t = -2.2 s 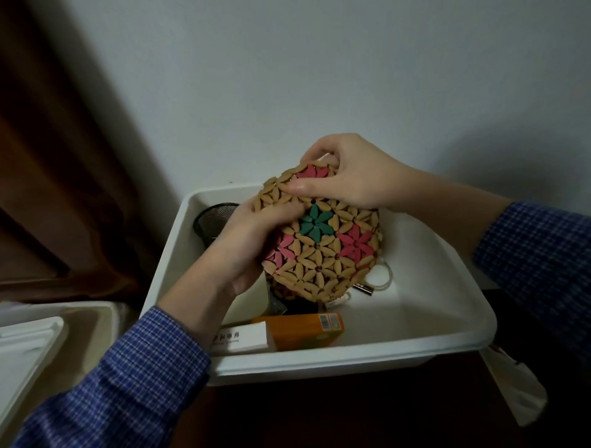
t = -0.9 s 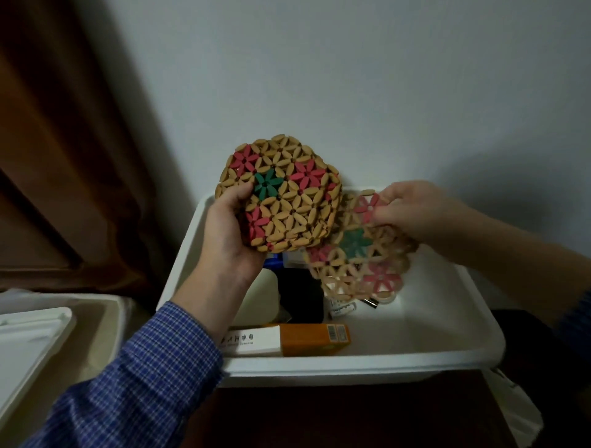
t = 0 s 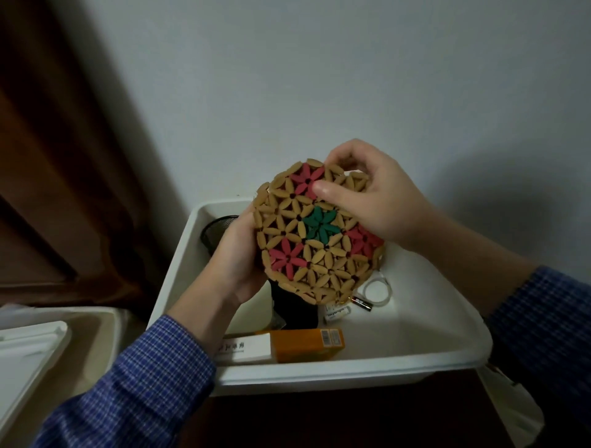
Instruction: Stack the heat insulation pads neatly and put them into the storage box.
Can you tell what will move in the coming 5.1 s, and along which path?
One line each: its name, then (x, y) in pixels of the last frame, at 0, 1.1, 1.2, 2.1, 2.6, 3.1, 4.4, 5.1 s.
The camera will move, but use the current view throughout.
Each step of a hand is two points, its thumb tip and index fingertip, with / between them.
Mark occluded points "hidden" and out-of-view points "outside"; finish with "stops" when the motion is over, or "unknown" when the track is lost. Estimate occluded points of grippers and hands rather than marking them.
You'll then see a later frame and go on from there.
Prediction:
stack of woven flower-pattern heat pads: (312, 235) (347, 434) (347, 437) (357, 425) (343, 427) (343, 423) (353, 420) (343, 435)
left hand: (274, 205)/(300, 199) outside/(311, 414) outside/(312, 409) (287, 407)/(315, 400) (281, 409)/(314, 404) outside/(307, 382) (285, 392)/(311, 389) (268, 400)/(301, 400)
right hand: (312, 185)/(323, 169) outside/(381, 398) outside/(378, 399) outside/(375, 392) (405, 413)/(381, 389) (360, 403)/(365, 398) (371, 444)/(376, 393) outside/(366, 389)

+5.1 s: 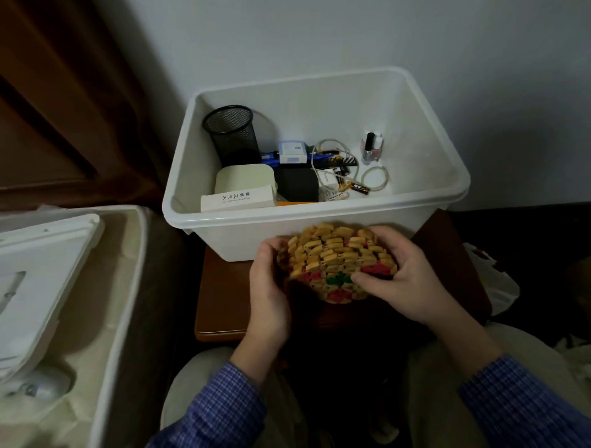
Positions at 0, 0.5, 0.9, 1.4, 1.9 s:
stack of woven flower-pattern heat pads: (337, 262) (341, 258) (350, 263) stops
left hand: (275, 238)/(302, 240) (292, 264)/(297, 244) (288, 251)/(318, 250) (293, 248)/(315, 252) (290, 254)/(316, 252)
right hand: (352, 275)/(357, 232) (350, 275)/(350, 227) (353, 282)/(368, 240) (362, 282)/(374, 238) (354, 283)/(363, 246)

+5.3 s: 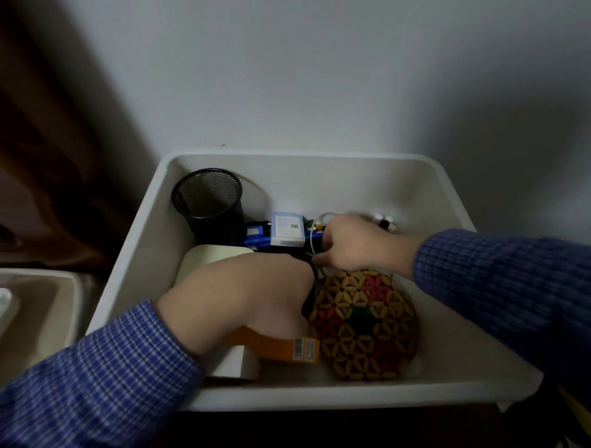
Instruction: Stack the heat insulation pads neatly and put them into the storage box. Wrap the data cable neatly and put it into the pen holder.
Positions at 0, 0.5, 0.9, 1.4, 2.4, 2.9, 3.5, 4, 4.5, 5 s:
white data cable: (316, 236) (341, 228) (368, 155) hidden hidden hidden hidden hidden hidden hidden
left hand: (303, 324)/(291, 311) (316, 303)/(294, 310) (308, 287)/(281, 300) (388, 200)/(317, 133) unknown
right hand: (310, 259)/(331, 255) (322, 212)/(325, 219) (340, 163)/(339, 178) unknown

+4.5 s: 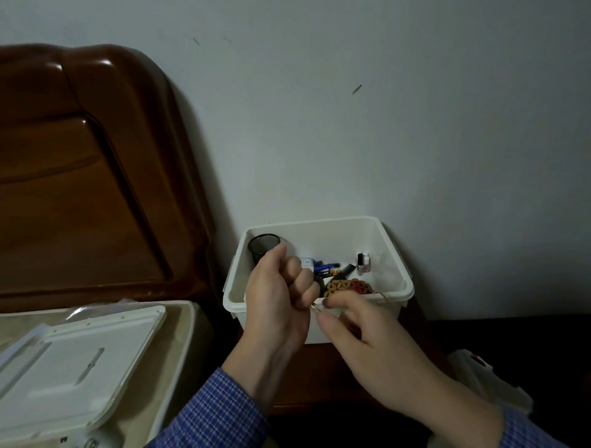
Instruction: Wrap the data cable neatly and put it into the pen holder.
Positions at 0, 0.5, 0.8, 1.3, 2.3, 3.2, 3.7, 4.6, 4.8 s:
white data cable: (314, 305) (310, 301) (324, 291) (309, 283) (312, 309) (302, 300) (302, 305) (306, 328) (320, 318)
left hand: (288, 247)/(276, 270) (281, 262)/(277, 243) (325, 261)/(338, 312) (292, 245)/(295, 280) (313, 303)/(311, 246) (284, 260)/(298, 271) (270, 264)/(272, 278) (308, 286)/(310, 266) (323, 270)/(334, 336)
right hand: (320, 314)/(318, 313) (322, 297)/(336, 314) (324, 295)/(341, 313) (332, 276)/(330, 300) (318, 311)/(335, 326) (310, 301)/(333, 334) (310, 309)/(322, 335) (308, 316)/(323, 325) (316, 320)/(331, 329)

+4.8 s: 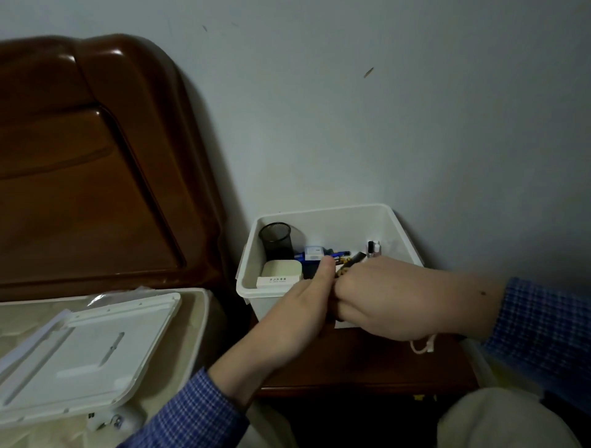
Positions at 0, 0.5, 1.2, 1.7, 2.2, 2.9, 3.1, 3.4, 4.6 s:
white data cable: (332, 300) (279, 288) (332, 270) (321, 257) (316, 282) (336, 287) (311, 295) (324, 291) (304, 311)
left hand: (335, 254)/(346, 317) (259, 247)/(263, 267) (318, 216)/(310, 240) (290, 215)/(290, 234) (271, 233)/(274, 249) (337, 256)/(335, 309) (306, 238)/(297, 283) (344, 245)/(333, 275) (306, 257)/(309, 265)
right hand: (329, 302)/(343, 311) (377, 267)/(386, 287) (329, 252)/(318, 257) (330, 267)/(332, 299) (307, 287)/(331, 314) (328, 292)/(340, 310) (345, 258)/(351, 281) (334, 276)/(343, 300) (341, 318)/(351, 320)

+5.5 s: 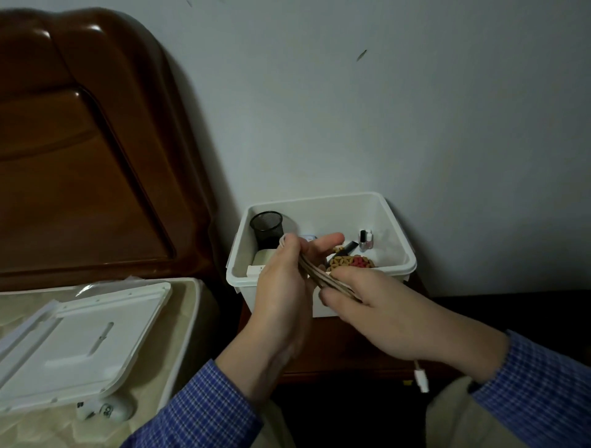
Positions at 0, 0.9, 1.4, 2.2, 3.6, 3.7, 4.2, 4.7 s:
white data cable: (322, 277) (353, 300) (318, 216) (323, 248) (335, 258) (337, 258) (333, 256) (333, 246)
left hand: (297, 231)/(316, 249) (346, 304)/(329, 327) (317, 223)/(321, 252) (321, 245)/(315, 272) (339, 252)/(331, 279) (342, 253)/(329, 274) (317, 254)/(333, 270) (329, 263)/(336, 266)
right hand: (313, 289)/(322, 306) (352, 310)/(373, 311) (346, 275)/(348, 293) (328, 302)/(341, 321) (344, 258)/(340, 239) (349, 259)/(339, 248) (349, 257)/(330, 250) (332, 260)/(352, 232)

